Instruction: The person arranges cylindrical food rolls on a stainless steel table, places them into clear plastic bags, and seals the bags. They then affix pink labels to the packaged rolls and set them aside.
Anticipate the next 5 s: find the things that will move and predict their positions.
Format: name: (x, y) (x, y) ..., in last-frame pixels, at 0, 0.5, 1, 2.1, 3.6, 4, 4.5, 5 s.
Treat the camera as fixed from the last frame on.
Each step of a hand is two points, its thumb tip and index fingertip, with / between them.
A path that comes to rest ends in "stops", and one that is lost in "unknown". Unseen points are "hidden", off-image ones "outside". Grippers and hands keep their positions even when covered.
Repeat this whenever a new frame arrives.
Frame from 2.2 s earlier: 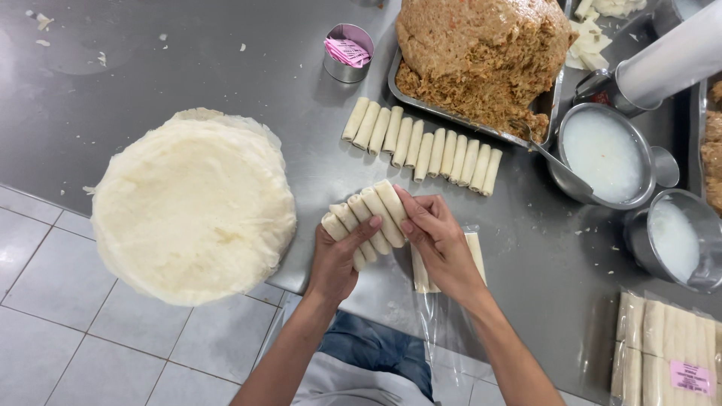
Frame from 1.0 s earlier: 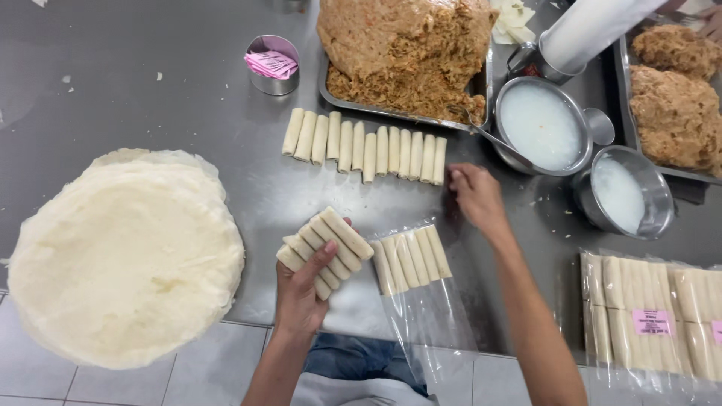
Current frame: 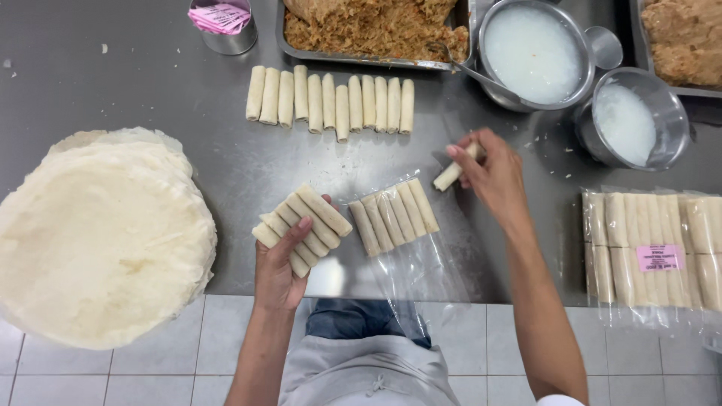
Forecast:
first bunch of spring rolls: (302, 229) (361, 253) (413, 273) (492, 310) (410, 292) (385, 242) (380, 236) (379, 240)
clear bag of spring rolls: (399, 233) (399, 233) (399, 233) (399, 233) (400, 265) (374, 213) (365, 212) (367, 215)
single spring roll: (456, 168) (476, 203) (486, 285) (578, 342) hidden hidden hidden hidden
left hand: (308, 220)/(312, 198) (385, 237)/(381, 232) (438, 271)/(430, 280) (503, 350)/(487, 251) (397, 360)/(384, 371) (378, 268)/(375, 236) (417, 264)/(413, 238) (368, 285)/(348, 256)
right hand: (453, 149)/(460, 147) (468, 203)/(463, 195) (464, 273)/(465, 226) (474, 331)/(525, 289) (420, 323)/(446, 284) (395, 330)/(423, 252) (420, 278)/(418, 282) (403, 283)/(424, 265)

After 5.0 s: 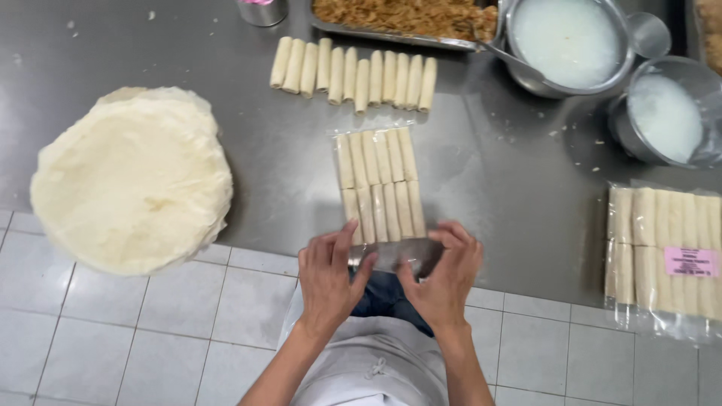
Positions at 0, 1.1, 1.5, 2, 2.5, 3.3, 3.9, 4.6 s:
pink label: hidden hidden hidden outside (294, 40) (430, 234) (415, 316) (383, 221)
left hand: (373, 254)/(355, 222) (298, 86)/(283, 68) outside outside unknown
right hand: (408, 258)/(430, 239) (486, 241)/(484, 216) (496, 221)/(497, 211) (549, 92)/(553, 75) (547, 92)/(561, 70) (498, 275)/(511, 244) (464, 327)/(426, 319) (404, 271)/(389, 230)

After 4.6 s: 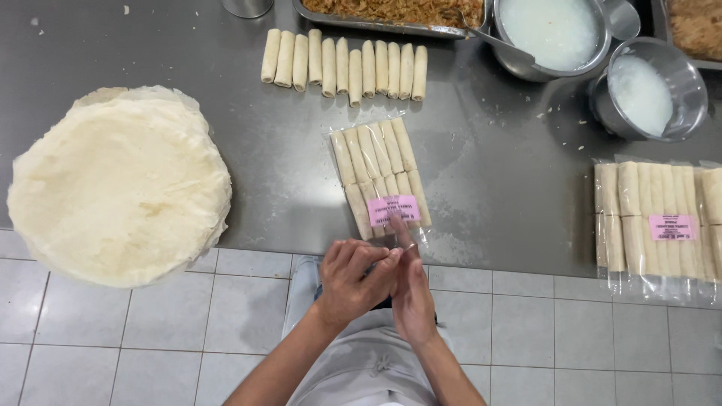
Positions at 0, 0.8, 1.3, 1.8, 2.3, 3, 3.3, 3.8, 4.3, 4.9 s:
first bunch of spring rolls: (386, 203) (384, 206) (393, 207) (397, 210) (422, 227) hidden hidden hidden hidden hidden
clear bag of spring rolls: (380, 179) (379, 178) (382, 179) (389, 184) (400, 200) (550, 320) outside (690, 216) stops
pink label: (393, 210) (379, 178) (391, 178) (390, 184) (500, 202) (696, 233) outside (707, 218) (696, 217) (696, 217)
left hand: (396, 249)/(395, 259) (366, 178)/(372, 171) (379, 198)/(399, 165) (386, 151)/(405, 118) (425, 242)/(449, 195) (488, 252)/(509, 171) (452, 236)/(458, 178) (452, 231)/(459, 175) (393, 224)/(388, 184) (366, 216)/(360, 183)
right hand: (417, 258)/(395, 220) (402, 207)/(378, 180) (455, 294)/(425, 256) (473, 286)/(477, 259) (457, 283)/(474, 261) (601, 307)/(627, 305) outside (702, 288)/(693, 276) outside/(651, 28) outside

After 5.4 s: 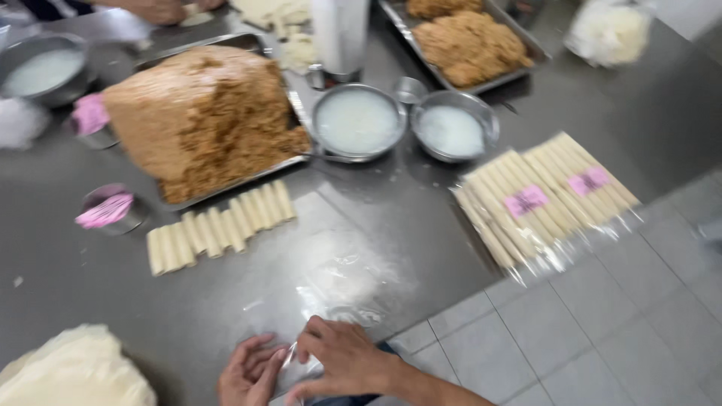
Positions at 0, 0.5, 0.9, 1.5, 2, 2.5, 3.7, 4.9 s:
empty clear plastic bag: (333, 310) (299, 326) (279, 280) (294, 224) (302, 226) (279, 281) (333, 333) (260, 342)
left hand: (284, 352)/(272, 337) (268, 347)/(276, 352) (253, 325)/(228, 286) (260, 291)/(268, 250) (310, 297)/(333, 264) (362, 327)/(373, 291) (279, 328)/(283, 338) (105, 265)/(102, 269)
right hand: (290, 392)/(305, 356) (319, 322)/(310, 321) (298, 308)/(273, 313) (288, 293)/(284, 238) (329, 224)/(297, 196) (296, 228)/(260, 205) (391, 322)/(341, 324) (181, 244)/(153, 244)

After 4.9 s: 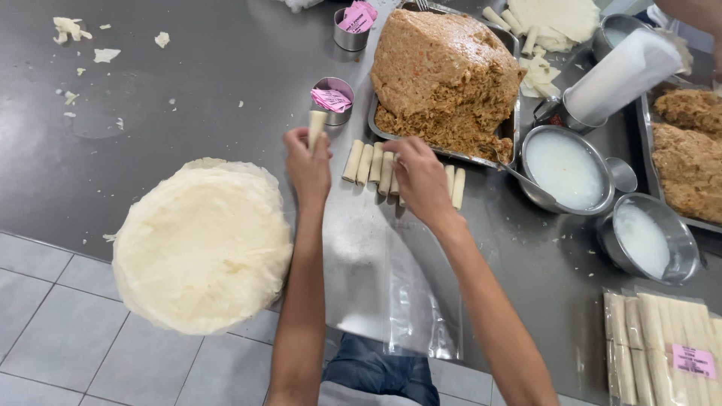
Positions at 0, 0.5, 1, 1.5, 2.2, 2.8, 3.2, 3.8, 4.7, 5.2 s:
second bunch of spring rolls: (316, 130) (312, 149) (308, 155) (372, 169) (307, 170) (363, 181) (356, 176) (325, 169) (350, 169) (327, 164)
single spring roll: (353, 160) (349, 155) (341, 206) (380, 164) hidden hidden hidden hidden hidden hidden
single spring roll: (364, 164) (364, 164) (364, 164) (364, 164) (356, 193) (379, 170) hidden hidden hidden hidden
left hand: (322, 139)/(313, 140) (307, 142)/(311, 137) (299, 148)/(301, 137) (373, 159)/(381, 148) (296, 145)/(311, 140) (386, 163)/(386, 146) (373, 159)/(373, 143) (331, 148)/(332, 139) (370, 156)/(364, 148) (333, 148)/(331, 139)
right hand: (392, 168)/(378, 153) (362, 155)/(359, 147) (348, 212)/(345, 197) (387, 169)/(389, 144) (359, 200)/(366, 182) (381, 180)/(384, 155) (380, 178)/(381, 154) (366, 148)/(366, 143) (388, 168)/(387, 138) (393, 168)/(386, 165)

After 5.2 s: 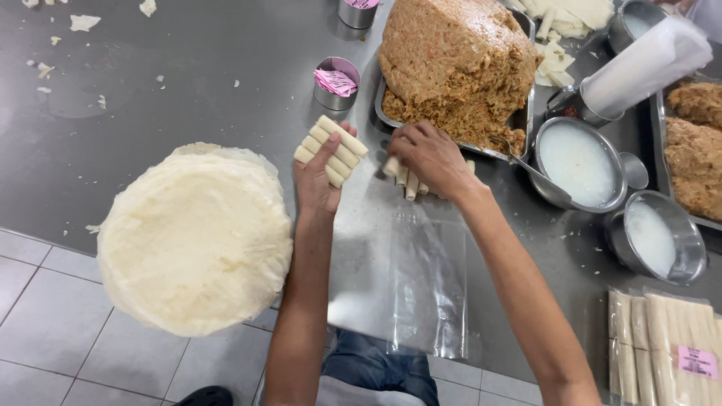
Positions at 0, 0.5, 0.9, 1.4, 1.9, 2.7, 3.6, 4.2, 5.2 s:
second bunch of spring rolls: (331, 151) (328, 150) (338, 150) (342, 151) (341, 153) (340, 152) (381, 175) (380, 176) (374, 161)
single spring roll: (393, 165) (367, 169) (372, 182) (372, 182) (372, 182) (372, 182) hidden hidden hidden
single spring roll: hidden (407, 160) (407, 160) (407, 160) (407, 160) (390, 162) hidden hidden hidden
single spring roll: hidden (414, 172) (414, 172) (413, 177) (417, 173) (380, 185) (415, 164) (423, 167) (396, 146)
single spring roll: hidden (426, 169) (426, 169) (426, 158) (427, 148) (409, 163) hidden hidden (419, 177)
left hand: (338, 133)/(335, 123) (332, 133)/(331, 117) (346, 134)/(345, 121) (352, 136)/(351, 123) (350, 136)/(350, 123) (347, 138)/(348, 123) (404, 172)/(397, 159) (412, 173)/(404, 158) (389, 156)/(381, 146)
right hand: (399, 157)/(392, 152) (364, 165)/(370, 157) (436, 173)/(431, 164) (406, 164)/(418, 157) (409, 168)/(415, 162) (387, 195)/(386, 182) (421, 181)/(427, 151) (430, 177)/(435, 152) (473, 211)/(492, 170)

